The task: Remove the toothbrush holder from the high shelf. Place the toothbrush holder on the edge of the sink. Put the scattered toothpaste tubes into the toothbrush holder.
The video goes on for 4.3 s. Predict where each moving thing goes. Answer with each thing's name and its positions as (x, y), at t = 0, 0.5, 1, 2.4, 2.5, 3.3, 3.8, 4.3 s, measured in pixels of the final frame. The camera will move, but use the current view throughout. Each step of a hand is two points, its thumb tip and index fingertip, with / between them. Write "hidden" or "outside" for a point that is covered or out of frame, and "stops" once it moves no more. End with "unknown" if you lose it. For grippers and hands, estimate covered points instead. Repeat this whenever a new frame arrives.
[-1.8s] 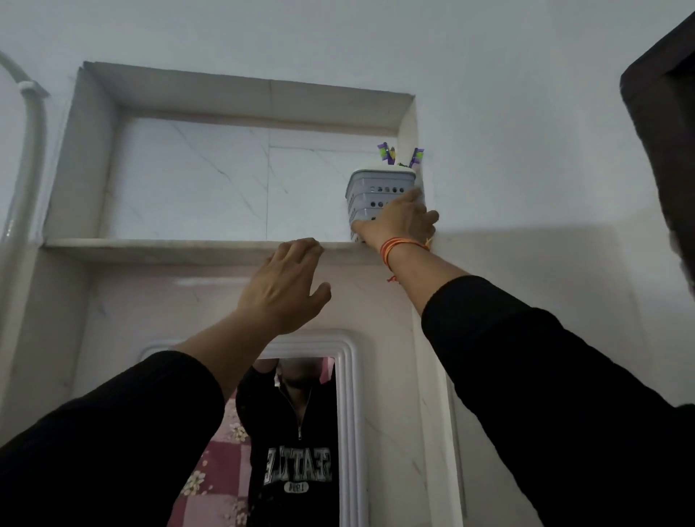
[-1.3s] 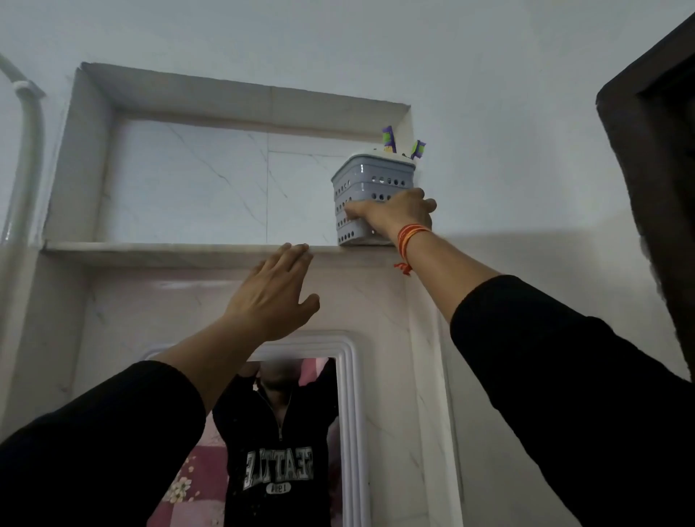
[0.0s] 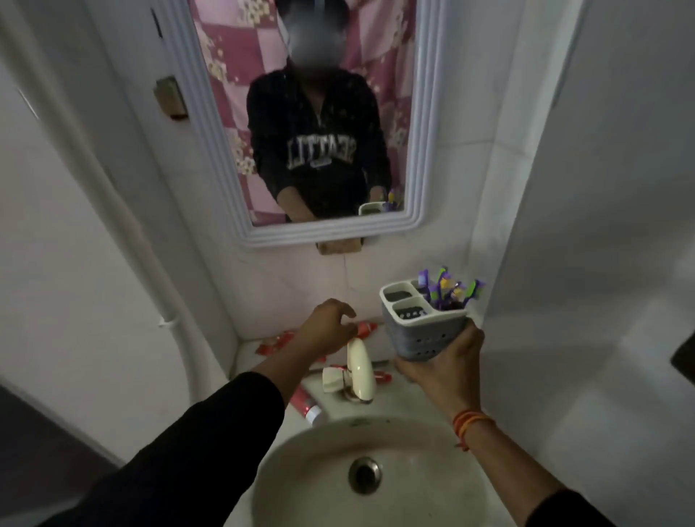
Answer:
grey perforated toothbrush holder with brushes: (426, 318) (424, 366) (427, 362) stops
slim red toothpaste tube: (378, 377) (378, 377) (378, 377) (428, 341) (429, 341) (435, 345) (436, 344) hidden
large red toothpaste tube: (362, 329) (362, 329) (362, 329) hidden hidden (358, 334) (385, 326) (419, 282)
left hand: (354, 328)/(352, 323) (350, 357)/(349, 360) (339, 364)/(336, 364) (430, 329)/(424, 329) (408, 317)/(404, 317) (349, 338)/(350, 325) (376, 321)/(377, 315) (414, 277)/(417, 265)
right hand: (391, 362)/(452, 318) (395, 415)/(449, 374) (406, 409)/(443, 370) (410, 404)/(436, 375) (408, 405)/(438, 366) (411, 411)/(428, 373) (413, 412)/(432, 376) (410, 402)/(433, 368)

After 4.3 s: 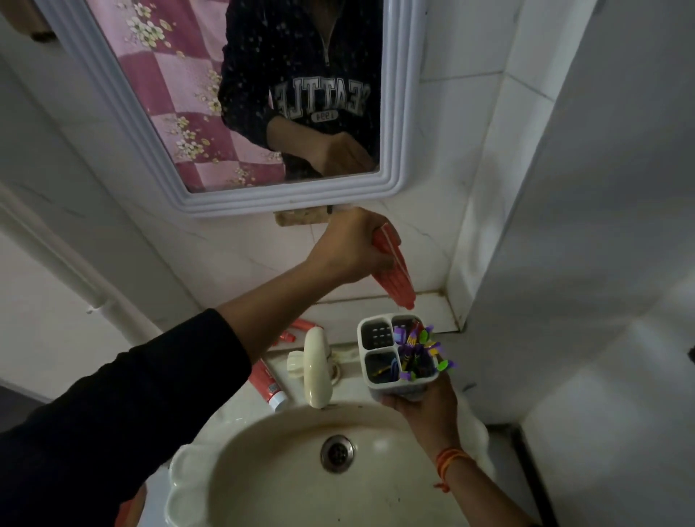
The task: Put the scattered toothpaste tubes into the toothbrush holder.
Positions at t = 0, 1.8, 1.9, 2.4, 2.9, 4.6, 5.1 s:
large red toothpaste tube: (392, 266) (414, 322) stops
small red toothpaste tube: (301, 324) (333, 307) (343, 296) (360, 315) (378, 336) (370, 342) (370, 342)
small red toothpaste tube: (254, 321) (254, 321) (254, 321) (254, 321) (254, 321) (359, 285) (368, 331)
left hand: (385, 260)/(390, 245) (335, 314)/(338, 298) (345, 305)/(349, 287) (378, 336)/(375, 324) (374, 332)/(372, 326) (356, 299)/(377, 274) (365, 322)/(374, 319)
right hand: (377, 398)/(409, 358) (387, 399)/(398, 384) (385, 396)/(397, 382) (383, 397)/(396, 380) (382, 396)/(398, 382) (375, 402)/(392, 376) (382, 398)/(395, 382)

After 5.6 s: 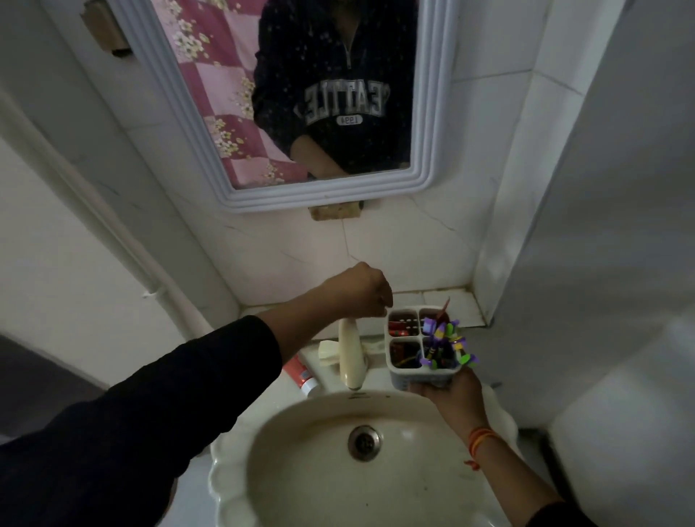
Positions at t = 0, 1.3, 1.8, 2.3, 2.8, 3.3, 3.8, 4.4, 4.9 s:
red toothpaste tube with white cap: (300, 374) (300, 374) (300, 374) (300, 374) (300, 380) (297, 309) (396, 327) (404, 352) (402, 350)
small red toothpaste tube: hidden (342, 296) (375, 333) (397, 358) (388, 357) (394, 357) hidden hidden hidden
left hand: (382, 309)/(388, 303) (367, 292)/(363, 274) (398, 347)/(404, 336) (348, 302)/(346, 302) (307, 356)/(282, 348) (309, 307)/(296, 286) (399, 302)/(403, 286) (403, 327)/(406, 322) (386, 308)/(382, 316)
right hand: (433, 370)/(428, 358) (410, 387)/(426, 374) (409, 384)/(423, 368) (407, 391)/(423, 360) (401, 384)/(420, 359) (412, 389)/(427, 357) (412, 391)/(427, 361) (414, 391)/(429, 359) (408, 389)/(428, 357)

